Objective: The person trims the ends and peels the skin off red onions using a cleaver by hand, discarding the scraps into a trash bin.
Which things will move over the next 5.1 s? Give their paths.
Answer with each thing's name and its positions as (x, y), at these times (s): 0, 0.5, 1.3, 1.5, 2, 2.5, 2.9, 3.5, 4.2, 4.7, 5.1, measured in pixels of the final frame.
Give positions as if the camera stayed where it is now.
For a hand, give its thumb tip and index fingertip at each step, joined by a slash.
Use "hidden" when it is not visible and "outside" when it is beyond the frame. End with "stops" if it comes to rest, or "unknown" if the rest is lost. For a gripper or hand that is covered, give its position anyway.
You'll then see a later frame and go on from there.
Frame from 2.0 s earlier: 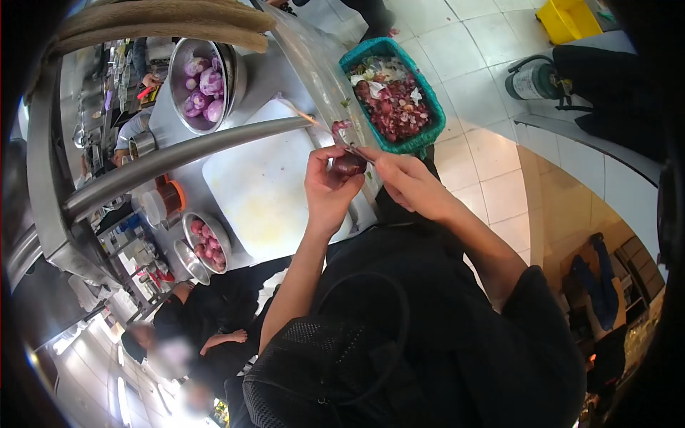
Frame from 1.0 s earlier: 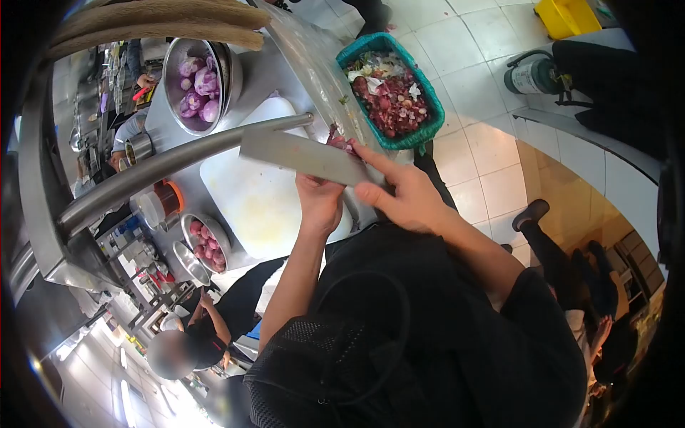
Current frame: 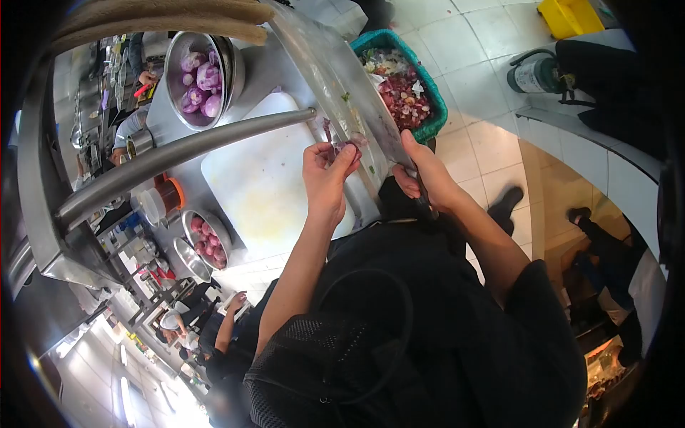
steel cleaver: (369, 107) (347, 109) (342, 115) (341, 119) (344, 111) (342, 114) (304, 181) (355, 125) (351, 109) (323, 160) (310, 198)
red onion: (344, 156) (344, 154) (340, 155) (341, 155) (338, 164) (325, 178) (324, 172) (329, 187) (309, 200) (185, 148) hidden
left hand: (348, 145)/(332, 140) (351, 148)/(333, 140) (351, 153)/(329, 146) (353, 155)/(331, 146) (325, 160)/(341, 139) (313, 177)/(327, 150) (319, 173)/(328, 158) (323, 191)/(328, 162) (295, 201)/(310, 170) (166, 149)/(173, 132) (150, 195)/(147, 179)
right hand: (405, 129)/(386, 156) (388, 142)/(367, 155) (382, 146)/(363, 141) (380, 148)/(361, 149) (382, 135)/(376, 158) (371, 133)/(366, 153) (338, 217)/(348, 166) (377, 168)/(365, 151) (372, 150)/(371, 132) (347, 218)/(346, 184) (327, 237)/(331, 199)

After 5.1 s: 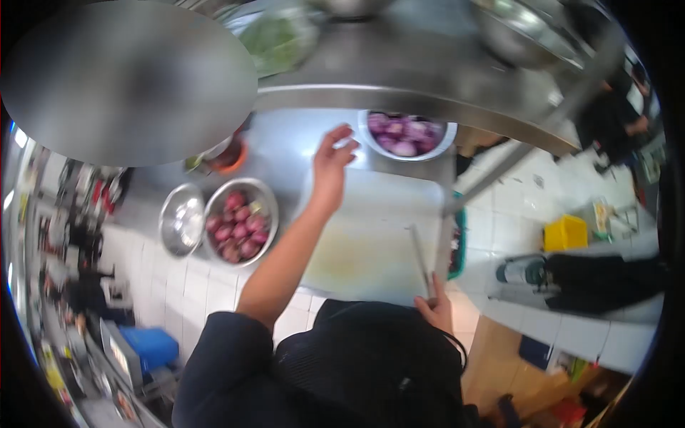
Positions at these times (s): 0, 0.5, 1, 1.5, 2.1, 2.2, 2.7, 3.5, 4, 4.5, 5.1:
steel cleaver: (422, 263) (412, 258) (414, 255) (403, 252) (395, 250) (388, 234) (402, 234) (392, 245) (400, 226) (394, 251) (445, 260)
red onion: hidden hidden (272, 225) (387, 266) (391, 263) (391, 262) (365, 261) (384, 262) (332, 255) (332, 249) (359, 262)
left hand: (351, 140)/(348, 126) (214, 220)/(206, 215) (280, 228)/(277, 213) (389, 270)/(385, 259) (392, 268)/(389, 257) (391, 267)/(388, 255) (364, 266)/(368, 250) (392, 265)/(384, 254) (322, 254)/(330, 240) (323, 245)/(330, 233) (357, 261)/(362, 246)
right hand: (418, 297)/(434, 273) (416, 289)/(416, 274) (418, 291)/(417, 278) (416, 289)/(415, 274) (409, 285)/(410, 275) (399, 270)/(402, 261) (414, 268)/(417, 257) (406, 281)/(409, 268) (410, 263)/(413, 250) (403, 283)/(405, 275) (444, 293)/(448, 283)

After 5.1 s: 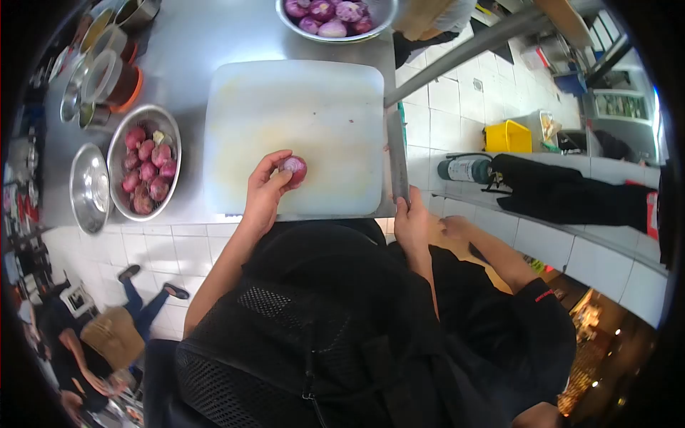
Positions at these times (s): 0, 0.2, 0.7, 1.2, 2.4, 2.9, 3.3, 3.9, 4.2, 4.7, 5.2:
steel cleaver: (397, 156) (400, 149) (444, 131) (458, 126) (423, 121) (424, 127) (424, 133) (425, 116) (425, 127) (434, 120) (443, 129)
red onion: (291, 171) (307, 169) (414, 162) (420, 146) (411, 146) (418, 142) (423, 139) (420, 146) (424, 138) (421, 143) (420, 146)
left hand: (288, 170)/(291, 150) (304, 169)/(307, 148) (420, 162)/(415, 147) (423, 143)/(415, 131) (417, 142)/(407, 131) (425, 137)/(417, 129) stops
right hand: (401, 196)/(404, 184) (408, 187)/(411, 176) (441, 163)/(435, 160) (454, 163)/(458, 145) (443, 153)/(427, 138) (445, 159)/(438, 138) (446, 163)/(436, 140) (447, 145)/(428, 137) (446, 159)/(436, 138) (455, 155)/(435, 138) (456, 148)/(433, 139)

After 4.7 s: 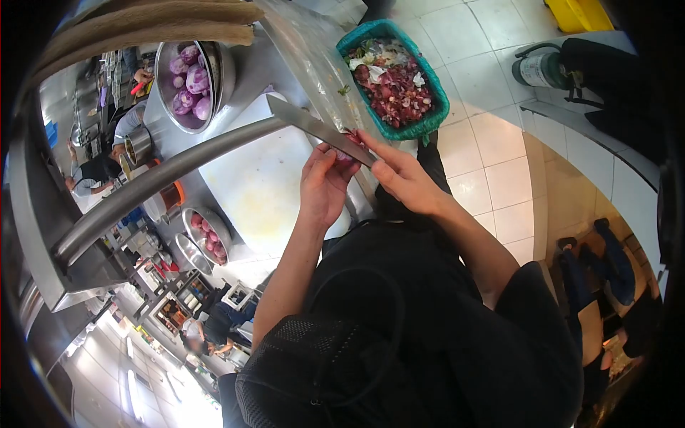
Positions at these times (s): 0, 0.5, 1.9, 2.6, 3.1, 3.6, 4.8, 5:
steel cleaver: (321, 131) (368, 108) (308, 170) (305, 172) (368, 110) (310, 174) (317, 130) (300, 164)
red onion: (344, 152) (348, 154) (347, 148) (348, 149) (354, 165) (348, 149) (343, 159) (344, 147)
left hand: (329, 147)/(337, 133) (332, 149)/(343, 135) (336, 154)/(343, 137) (339, 156)/(346, 142) (353, 165)/(350, 145) (342, 157)/(346, 138) stops
right hand: (374, 162)/(360, 133) (393, 132)/(373, 124) (353, 192)/(365, 126) (356, 196)/(368, 128) (387, 130)/(377, 131) (360, 193)/(368, 130) (373, 159)/(378, 113) (353, 189)/(365, 130)

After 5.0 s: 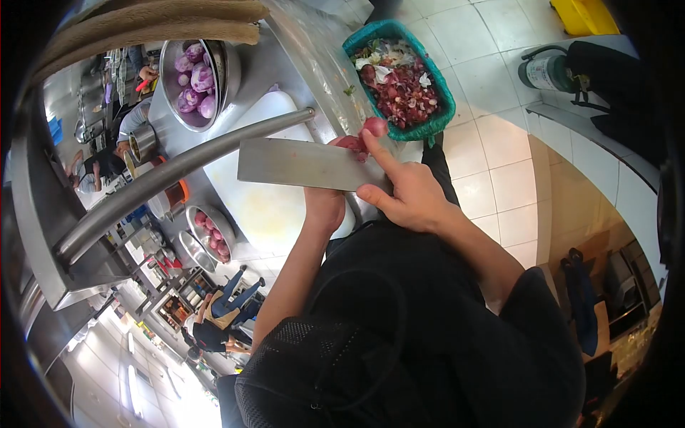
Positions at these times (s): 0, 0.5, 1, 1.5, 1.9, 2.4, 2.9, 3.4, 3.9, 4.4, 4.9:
steel cleaver: (305, 165) (345, 121) (308, 167) (363, 121) (313, 165) (321, 140) (331, 130) (311, 162) (356, 111) (364, 126) (355, 122)
red onion: (350, 148) (355, 159) (355, 150) (358, 160) (359, 150) (356, 168) (356, 163) (350, 155) (355, 166) (345, 158) (349, 167)
left hand: (347, 155)/(348, 136) (355, 158)/(352, 142) (352, 163)/(347, 141) (360, 165)/(353, 140) (351, 163)/(355, 145) (356, 164)/(355, 147) (356, 160)/(354, 145) (350, 162)/(349, 148) (352, 163)/(350, 142) (338, 160)/(336, 141) (342, 166)/(348, 139)
right hand: (359, 190)/(371, 131) (383, 149)/(377, 128) (361, 197)/(375, 135) (399, 145)/(377, 143) (371, 196)/(383, 127) (375, 177)/(374, 141) (383, 168)/(387, 127) (370, 191)/(369, 147) (394, 140)/(381, 129) (413, 148)/(380, 138) (392, 146)/(387, 118)

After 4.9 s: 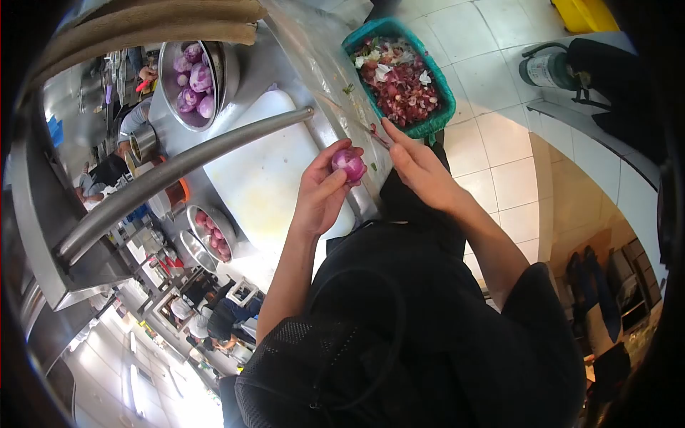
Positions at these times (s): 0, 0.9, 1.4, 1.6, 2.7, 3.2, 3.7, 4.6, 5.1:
steel cleaver: (353, 121) (379, 101) (335, 110) (342, 107) (377, 109) (305, 170) (321, 133) (304, 175) (368, 109)
red onion: (348, 166) (354, 170) (343, 172) (342, 178) (346, 159) (351, 149) (343, 166) (350, 156) (349, 171)
left hand: (340, 165)/(347, 138) (354, 177)/(351, 147) (338, 174)/(343, 147) (335, 185)/(343, 152) (332, 157)/(339, 140) (341, 163)/(343, 147) (345, 165)/(335, 148) (333, 162)/(341, 147) (334, 172)/(346, 143)
right hand: (391, 145)/(386, 117) (418, 126)/(407, 163) (386, 149)/(386, 123) (389, 149)/(393, 121) (401, 145)/(391, 129) (358, 205)/(377, 134) (373, 180)/(372, 137) (359, 204)/(371, 141) (400, 132)/(381, 150)

